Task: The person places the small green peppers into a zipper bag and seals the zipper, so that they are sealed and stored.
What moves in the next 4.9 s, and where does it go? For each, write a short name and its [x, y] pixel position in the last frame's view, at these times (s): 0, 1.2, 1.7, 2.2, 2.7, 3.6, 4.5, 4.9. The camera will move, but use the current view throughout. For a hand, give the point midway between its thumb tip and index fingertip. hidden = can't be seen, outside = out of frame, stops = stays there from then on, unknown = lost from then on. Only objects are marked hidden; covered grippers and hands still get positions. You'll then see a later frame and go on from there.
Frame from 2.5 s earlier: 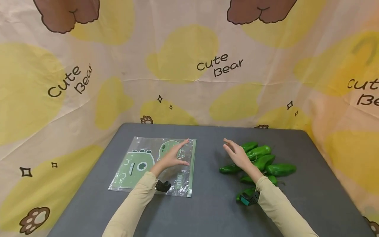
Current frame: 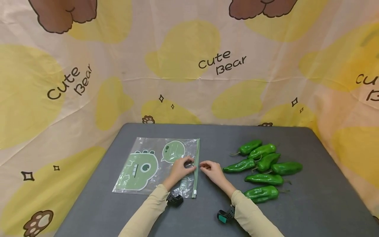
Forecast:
clear zipper bag with green cartoon print: [158, 166] [159, 165] [160, 165] [161, 165] [163, 162] stops
left hand: [193, 164] [190, 164] [192, 165] [185, 157] [172, 155] [164, 151] [171, 155] [172, 155]

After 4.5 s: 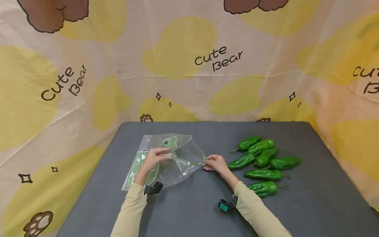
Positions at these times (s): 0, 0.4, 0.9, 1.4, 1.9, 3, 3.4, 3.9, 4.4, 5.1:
right hand: [202, 162] [201, 160] [201, 156] [203, 154] [210, 152] [238, 150] [249, 148] [265, 160] [276, 176] [272, 185]

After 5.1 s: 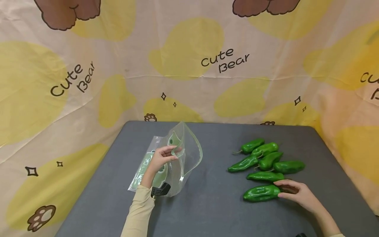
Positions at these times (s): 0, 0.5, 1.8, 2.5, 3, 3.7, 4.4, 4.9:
plump green pepper: [262, 194] [263, 195] [257, 188] [261, 172] [255, 165] [245, 159] [233, 151] [226, 146]
right hand: [276, 188] [272, 192] [269, 187] [274, 173] [267, 164] [257, 158] [245, 150] [238, 143]

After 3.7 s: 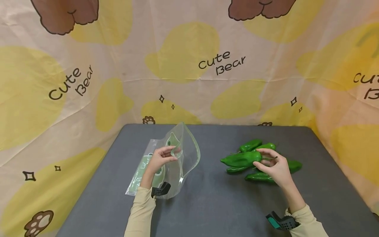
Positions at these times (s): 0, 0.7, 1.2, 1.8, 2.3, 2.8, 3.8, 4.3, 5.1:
plump green pepper: [243, 159] [230, 152] [224, 146] [214, 146] [205, 153] [198, 158] [183, 169] stops
right hand: [255, 158] [243, 150] [236, 144] [224, 143] [212, 148] [203, 152] [231, 154] [270, 165] [278, 174]

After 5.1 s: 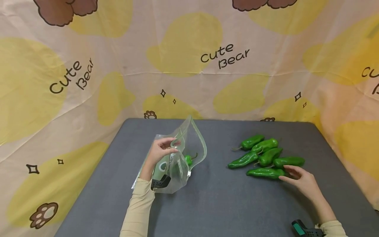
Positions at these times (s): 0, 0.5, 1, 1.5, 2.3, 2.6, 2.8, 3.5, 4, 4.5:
slender green pepper: [266, 173] [267, 174] [266, 173] [262, 171] [266, 169] [269, 168] [269, 167] [270, 168] [267, 165] [256, 158]
right hand: [280, 171] [280, 175] [278, 175] [276, 176] [280, 171] [281, 169] [280, 167] [278, 164] [276, 161] [266, 156]

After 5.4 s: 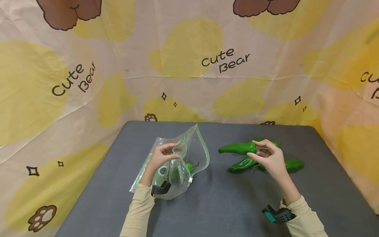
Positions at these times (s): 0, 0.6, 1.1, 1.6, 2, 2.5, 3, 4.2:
slender green pepper: [239, 148] [229, 146] [218, 145] [209, 146] [206, 147] [202, 151] [200, 152] [182, 161]
right hand: [249, 150] [241, 146] [228, 145] [218, 145] [214, 146] [209, 149] [205, 150] [212, 151]

